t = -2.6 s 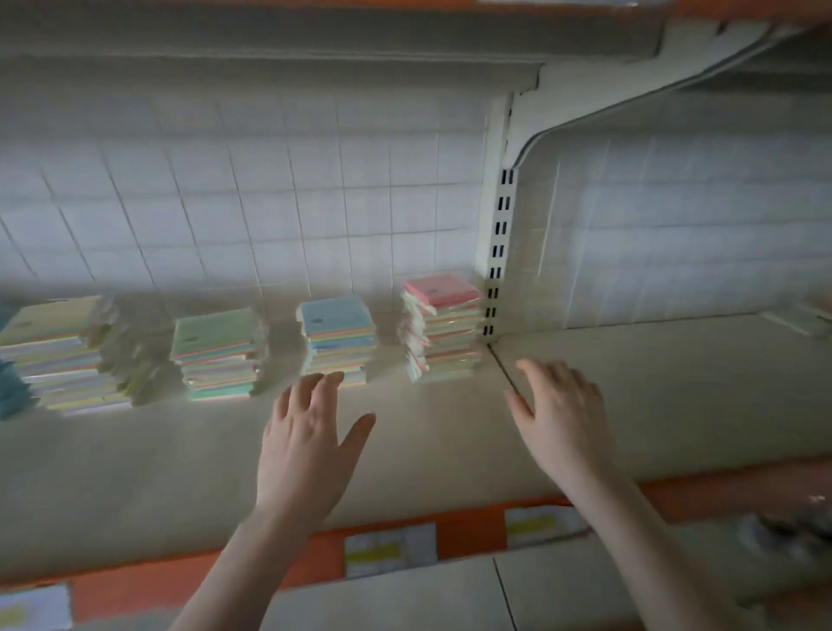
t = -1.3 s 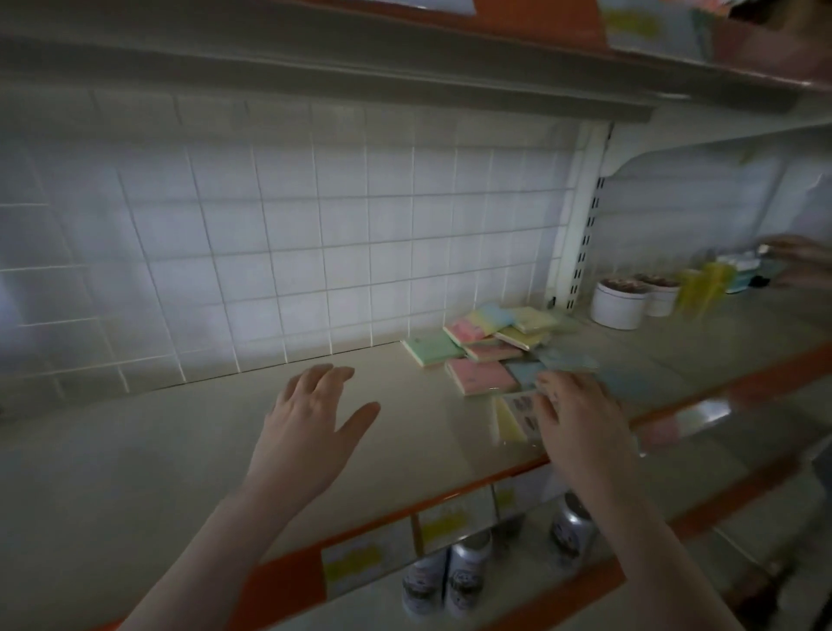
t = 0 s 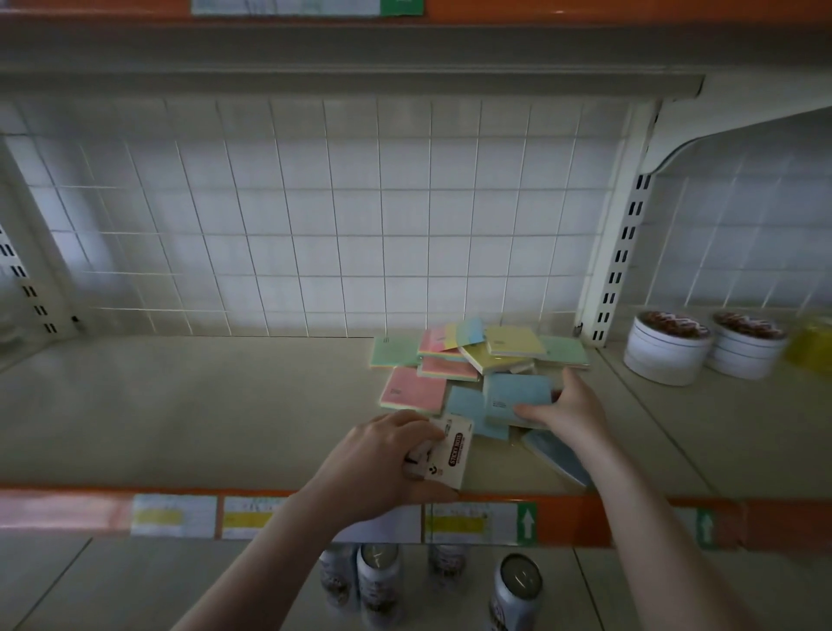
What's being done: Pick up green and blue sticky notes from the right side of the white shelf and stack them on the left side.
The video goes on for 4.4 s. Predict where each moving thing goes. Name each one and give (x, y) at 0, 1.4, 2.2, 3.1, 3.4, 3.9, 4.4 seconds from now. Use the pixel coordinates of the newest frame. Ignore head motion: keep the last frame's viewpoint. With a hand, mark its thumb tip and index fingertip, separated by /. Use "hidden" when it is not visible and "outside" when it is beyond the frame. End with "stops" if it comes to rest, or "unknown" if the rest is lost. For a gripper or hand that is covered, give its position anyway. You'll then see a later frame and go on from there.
green sticky note pad: (442, 451) (452, 432) (298, 394) outside outside outside outside
blue sticky note pad: (517, 397) (516, 391) (488, 393) (50, 356) outside outside outside
left hand: (460, 496)/(451, 427) (453, 445)/(446, 425) (280, 387)/(288, 383) outside outside outside outside
right hand: (509, 408)/(541, 389) (521, 395)/(544, 356) (498, 386)/(502, 375) (64, 347)/(62, 344) outside outside outside

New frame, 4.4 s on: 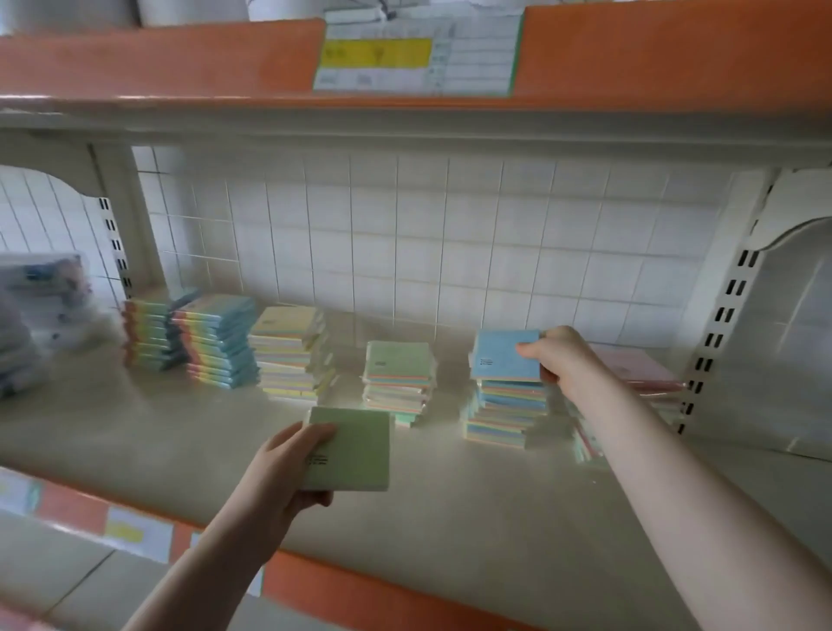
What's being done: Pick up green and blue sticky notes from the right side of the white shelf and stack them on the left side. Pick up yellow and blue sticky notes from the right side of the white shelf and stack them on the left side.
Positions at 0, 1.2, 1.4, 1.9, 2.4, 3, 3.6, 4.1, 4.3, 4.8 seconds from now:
green sticky note pad: (346, 449) (405, 346) stops
left hand: (332, 426)/(340, 439) (393, 339)/(381, 349) (390, 338)/(368, 324) (413, 404)/(391, 372) (540, 494)/(488, 437) outside outside outside outside outside
right hand: (513, 353)/(519, 353) (564, 424)/(567, 402) (570, 434)/(570, 410) (616, 492)/(629, 470) (778, 547)/(802, 526) outside outside outside outside outside

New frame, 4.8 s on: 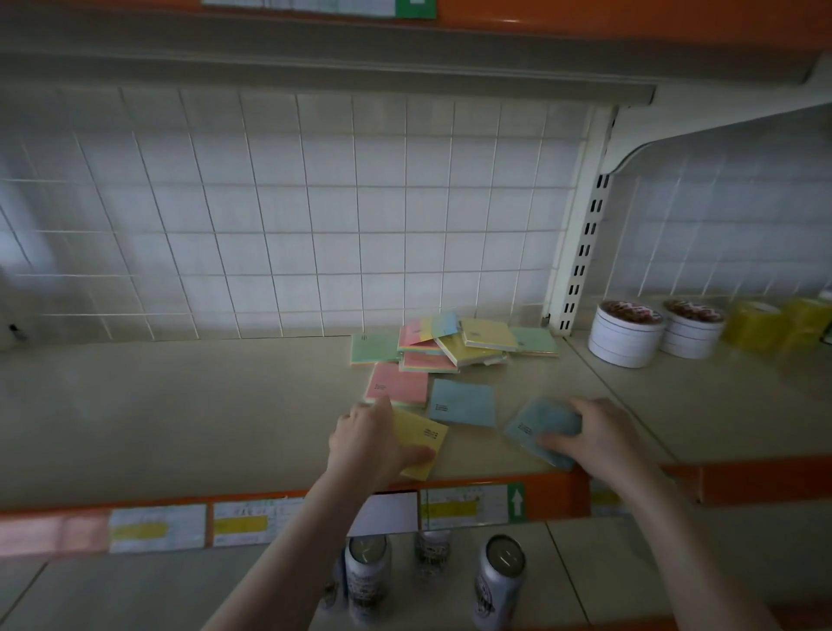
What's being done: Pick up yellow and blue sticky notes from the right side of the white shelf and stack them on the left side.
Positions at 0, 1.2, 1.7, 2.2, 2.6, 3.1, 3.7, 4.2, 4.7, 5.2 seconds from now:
yellow sticky note pad: (413, 442) (394, 428) (221, 408) outside outside outside outside outside outside outside
blue sticky note pad: (545, 432) (540, 408) (407, 377) (77, 394) outside outside outside outside stops
left hand: (430, 447)/(389, 406) (394, 418)/(369, 386) (218, 398)/(191, 368) outside outside outside outside outside outside outside
right hand: (528, 439)/(549, 418) (543, 410)/(556, 402) (415, 376)/(422, 362) (106, 389)/(111, 386) outside outside outside outside outside outside

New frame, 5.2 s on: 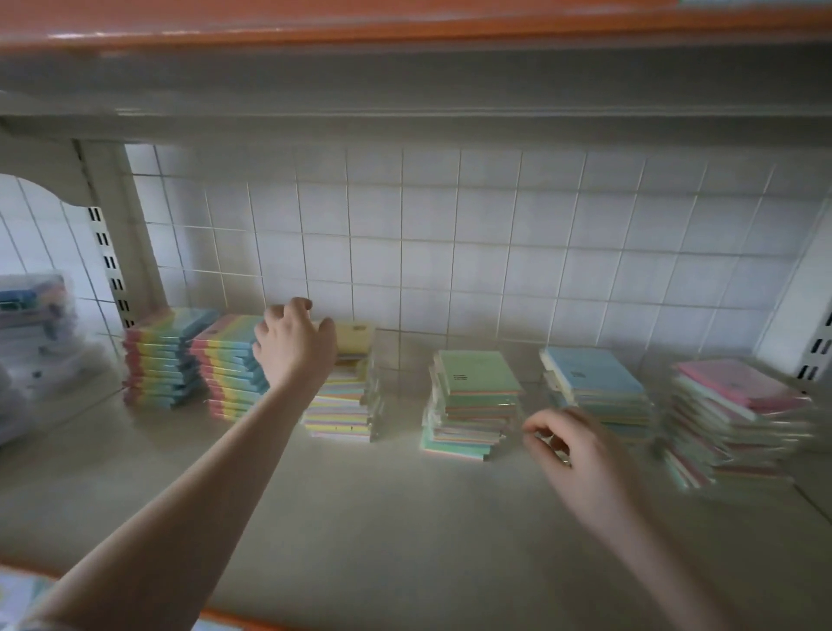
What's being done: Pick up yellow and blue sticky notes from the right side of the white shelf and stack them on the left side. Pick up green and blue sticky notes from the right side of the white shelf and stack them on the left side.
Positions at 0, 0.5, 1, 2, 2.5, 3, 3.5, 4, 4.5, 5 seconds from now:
left hand: (320, 320)/(303, 304) (461, 451)/(436, 419) outside/(821, 530) outside outside outside outside outside outside outside
right hand: (524, 437)/(524, 440) (678, 515)/(681, 508) outside outside outside outside outside outside outside outside

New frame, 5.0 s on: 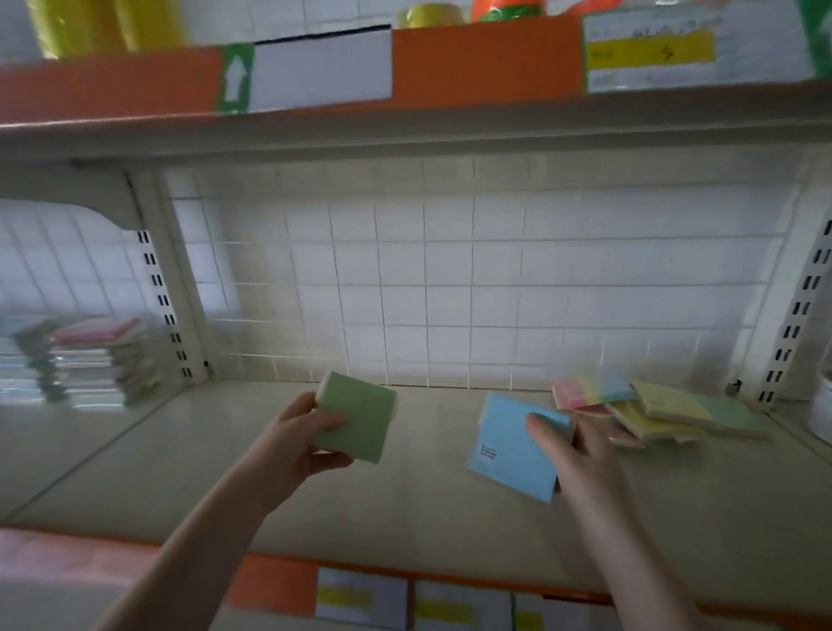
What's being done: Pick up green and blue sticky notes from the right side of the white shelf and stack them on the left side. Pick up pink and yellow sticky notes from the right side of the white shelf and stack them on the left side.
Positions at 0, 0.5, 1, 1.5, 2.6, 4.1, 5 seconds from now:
green sticky note pad: (354, 416) (71, 433) outside outside outside outside outside
blue sticky note pad: (521, 446) (223, 433) (93, 362) outside outside stops
left hand: (344, 419)/(350, 404) (50, 429)/(54, 422) outside outside outside outside (314, 427)/(303, 378)
right hand: (528, 419)/(529, 427) (232, 408)/(234, 418) (103, 340)/(102, 347) outside (5, 299)/(15, 300) (156, 442)/(185, 421) (578, 490)/(611, 472)

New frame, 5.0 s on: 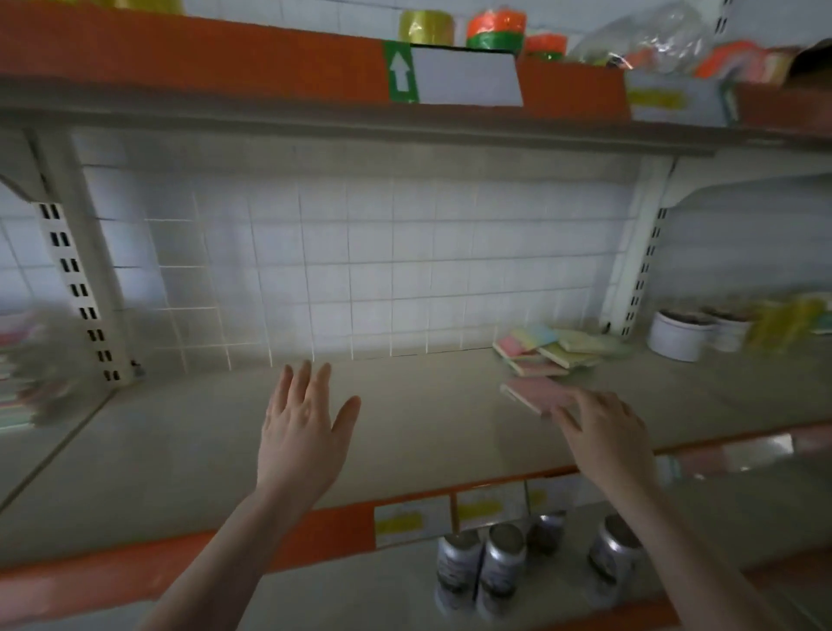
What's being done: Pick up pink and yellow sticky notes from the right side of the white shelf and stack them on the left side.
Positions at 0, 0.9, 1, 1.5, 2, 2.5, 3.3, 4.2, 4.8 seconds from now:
pink sticky note pad: (538, 394) (538, 394) (540, 395) (543, 400) (532, 394) (474, 394) outside outside outside
yellow sticky note pad: (581, 342) (581, 342) (579, 341) (588, 341) (589, 357) (550, 341) (181, 392) (92, 334) outside
left hand: (352, 388)/(320, 350) (540, 382)/(502, 372) (549, 390)/(509, 380) (569, 401)/(508, 387) (538, 401)/(508, 380) (452, 380)/(458, 379) outside outside outside
right hand: (557, 401)/(571, 386) (605, 332)/(605, 336) (593, 327)/(599, 335) (594, 347)/(593, 332) (591, 358)/(595, 343) (558, 337)/(567, 338) (199, 386)/(216, 383) (114, 332)/(117, 331) (14, 296)/(17, 292)

